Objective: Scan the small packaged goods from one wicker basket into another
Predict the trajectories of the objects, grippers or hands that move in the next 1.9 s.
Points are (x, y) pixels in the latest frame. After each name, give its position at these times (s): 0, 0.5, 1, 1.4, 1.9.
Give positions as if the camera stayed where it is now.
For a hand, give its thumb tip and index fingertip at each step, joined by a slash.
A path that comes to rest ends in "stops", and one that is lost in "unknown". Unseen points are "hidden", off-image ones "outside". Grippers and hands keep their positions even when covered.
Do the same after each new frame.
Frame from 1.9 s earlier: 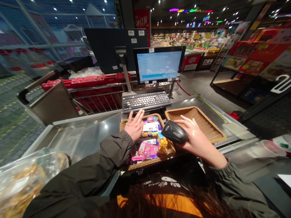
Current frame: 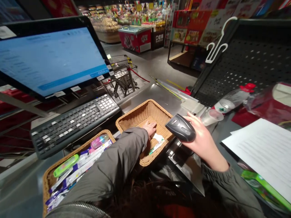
black handheld barcode scanner: (181, 128) (182, 124) (176, 128) (141, 156) (86, 215)
small white and pink packet: (158, 137) (159, 137) (154, 118) (108, 135) (26, 195)
left hand: (150, 138)/(156, 130) (152, 137)/(155, 134) (145, 121)/(149, 112) (98, 143)/(95, 136) (28, 202)/(20, 191)
right hand: (179, 135)/(179, 123) (180, 131)/(180, 121) (174, 136)/(174, 124) (143, 166)/(137, 152) outside/(82, 211)

